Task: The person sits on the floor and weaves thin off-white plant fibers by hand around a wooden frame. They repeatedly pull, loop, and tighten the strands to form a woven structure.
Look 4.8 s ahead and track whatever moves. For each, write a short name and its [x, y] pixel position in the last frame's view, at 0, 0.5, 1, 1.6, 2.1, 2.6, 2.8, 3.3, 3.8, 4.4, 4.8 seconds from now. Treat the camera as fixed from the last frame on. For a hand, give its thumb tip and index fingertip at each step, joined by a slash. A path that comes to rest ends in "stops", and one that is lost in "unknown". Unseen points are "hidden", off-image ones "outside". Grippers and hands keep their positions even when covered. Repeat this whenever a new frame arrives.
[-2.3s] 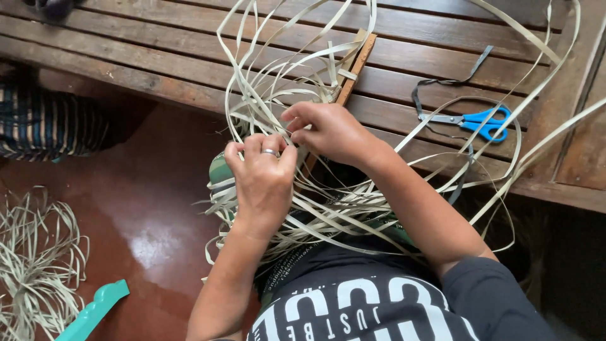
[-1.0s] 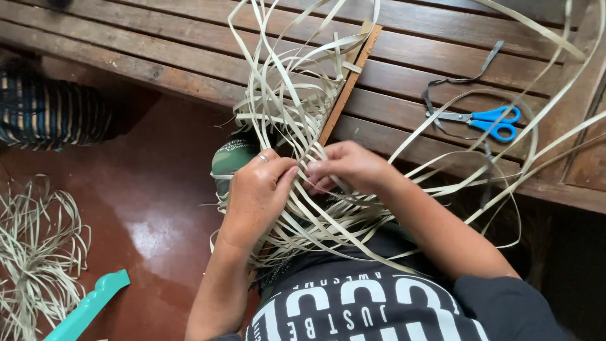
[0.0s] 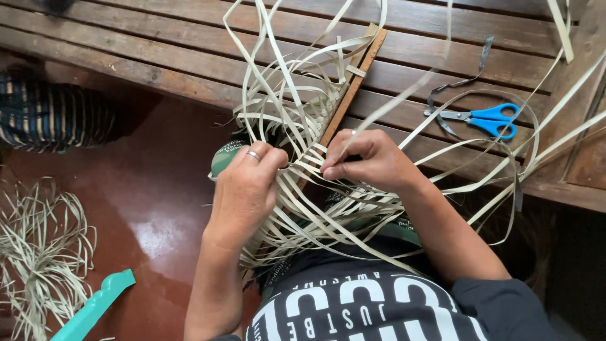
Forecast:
left hand: [273, 168]/[282, 165] [296, 163]/[294, 167] [303, 162]/[297, 162] [296, 152]/[299, 154] [303, 155]/[299, 153] [302, 151]/[298, 152] [308, 159]/[298, 159] [307, 150]/[301, 153] [304, 147]/[303, 147] [308, 149]/[302, 148] [306, 141]/[307, 143]
right hand: [321, 178]/[324, 171] [326, 185]/[327, 187] [308, 150]/[309, 154] [296, 149]/[299, 143] [310, 187]/[314, 177] [314, 157]/[320, 160] [313, 137]/[315, 142] [305, 127]/[310, 124] [310, 176]/[317, 166] [320, 135]/[320, 129] [301, 134]/[308, 129]

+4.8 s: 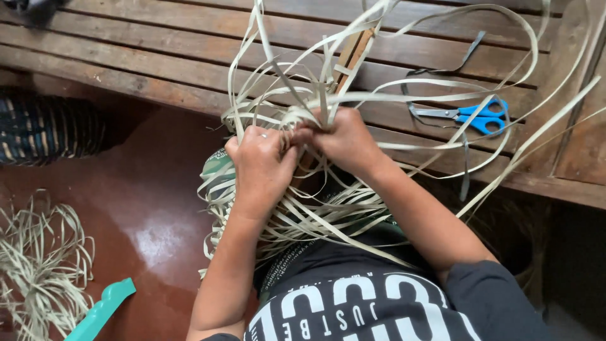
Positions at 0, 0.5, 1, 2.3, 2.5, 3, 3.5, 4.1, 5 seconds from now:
left hand: [294, 146]/[295, 149] [295, 145]/[291, 149] [295, 141]/[292, 140] [303, 142]/[290, 144] [301, 141]/[288, 147] [299, 140]/[295, 142] [289, 144]/[290, 145] [245, 58]/[255, 60] [251, 137]/[247, 139]
right hand: [288, 141]/[295, 135] [302, 182]/[311, 170] [306, 141]/[316, 143] [311, 114]/[316, 116] [310, 137]/[316, 141] [331, 173]/[327, 145] [337, 192]/[313, 174] [380, 160]/[385, 167] [319, 118]/[309, 110]

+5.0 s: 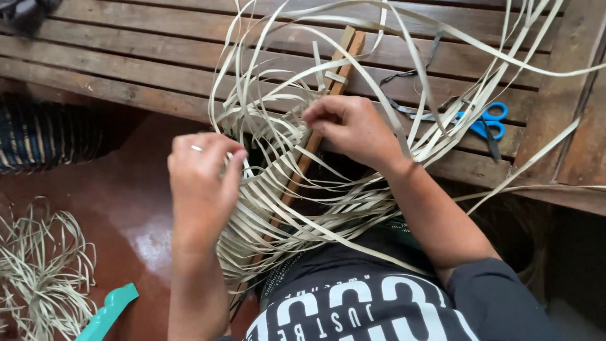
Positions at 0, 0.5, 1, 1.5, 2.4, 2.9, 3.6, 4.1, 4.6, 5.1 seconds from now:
off-white fiber weaving on wooden frame: [280, 172] [275, 173] [268, 182] [276, 184] [270, 184] [276, 189] [276, 187] [275, 188] [266, 192] [270, 186]
left hand: [242, 151]/[239, 152] [252, 182]/[260, 179] [154, 231]/[162, 237] [267, 175]/[262, 175] [285, 192]/[301, 186] outside [291, 165]/[290, 163] [198, 173]/[196, 172] [203, 171]/[169, 190] [275, 169]/[269, 169]
right hand: [312, 127]/[302, 120] [293, 155]/[274, 123] [291, 153]/[283, 136] [295, 133]/[300, 142] [301, 160]/[302, 156] [301, 156]/[296, 151] [298, 158]/[299, 156] [297, 155]/[297, 158] [292, 159]/[291, 162] [246, 130]/[252, 127]

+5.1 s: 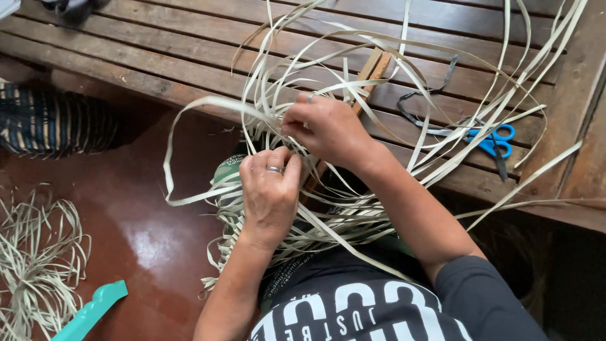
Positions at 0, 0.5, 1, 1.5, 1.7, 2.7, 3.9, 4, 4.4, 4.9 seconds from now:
off-white fiber weaving on wooden frame: [295, 178] [298, 174] [295, 173] [306, 176] [305, 176] [310, 181] [313, 181] stops
left hand: [301, 163]/[297, 162] [300, 164]/[294, 169] [284, 163]/[283, 168] [304, 173]/[302, 179] [305, 174]/[303, 181] [306, 176]/[310, 177] [309, 170]/[307, 172] [309, 171]/[308, 175] [309, 168]/[310, 163] [314, 164]/[314, 163]
right hand: [280, 124]/[285, 122] [301, 146]/[291, 130] [330, 107]/[341, 72] [333, 153]/[323, 172] [326, 153]/[326, 158] [316, 158]/[321, 157] [314, 176]/[314, 178] [320, 163]/[319, 165] [310, 164]/[312, 152] [320, 197]/[327, 190]

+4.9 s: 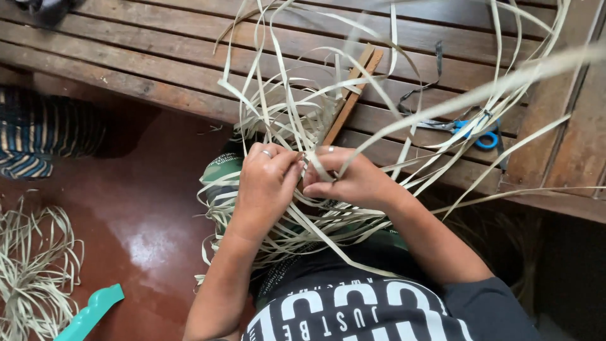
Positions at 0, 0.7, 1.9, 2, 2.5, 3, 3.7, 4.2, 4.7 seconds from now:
off-white fiber weaving on wooden frame: [299, 174] [304, 176] [306, 175] [305, 174] [306, 174] [306, 172] [306, 172] [307, 169] [313, 170]
left hand: [299, 162]/[299, 160] [305, 164]/[298, 166] [305, 158]/[302, 158] [304, 158]/[301, 155] [309, 151]/[307, 153] [309, 155]/[307, 153] [309, 149]/[308, 151] [311, 145]/[303, 143] [314, 152]/[305, 153]
right hand: [305, 195]/[311, 187] [318, 145]/[318, 146] [316, 172]/[324, 167] [310, 179]/[316, 176] [334, 137]/[346, 125] [325, 149]/[332, 150] [315, 160]/[320, 159] [326, 140]/[334, 130] [318, 124]/[322, 128]

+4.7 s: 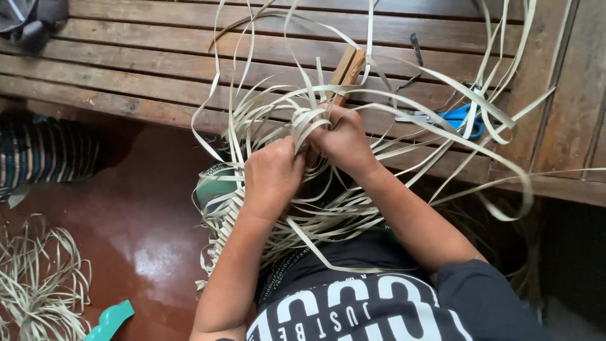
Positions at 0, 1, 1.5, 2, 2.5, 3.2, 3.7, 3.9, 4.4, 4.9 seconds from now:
off-white fiber weaving on wooden frame: [299, 174] [301, 177] [301, 173] [299, 175] [281, 179] [280, 180] [275, 182] [283, 179] [283, 178] [274, 185]
left hand: [300, 156]/[291, 157] [296, 151]/[299, 156] [301, 149]/[292, 159] [303, 148]/[294, 151] [244, 106]/[219, 80] [260, 176]/[262, 178] [255, 174]/[251, 167] [278, 171]/[275, 174] [287, 176]/[283, 182] [313, 189]/[326, 184]
right hand: [299, 128]/[304, 132] [332, 185]/[324, 176] [465, 146]/[463, 144] [310, 183]/[327, 171] [319, 147]/[316, 137] [300, 160]/[285, 135] [294, 150]/[286, 134] [306, 132]/[299, 122] [292, 138]/[296, 144] [287, 137]/[288, 136]

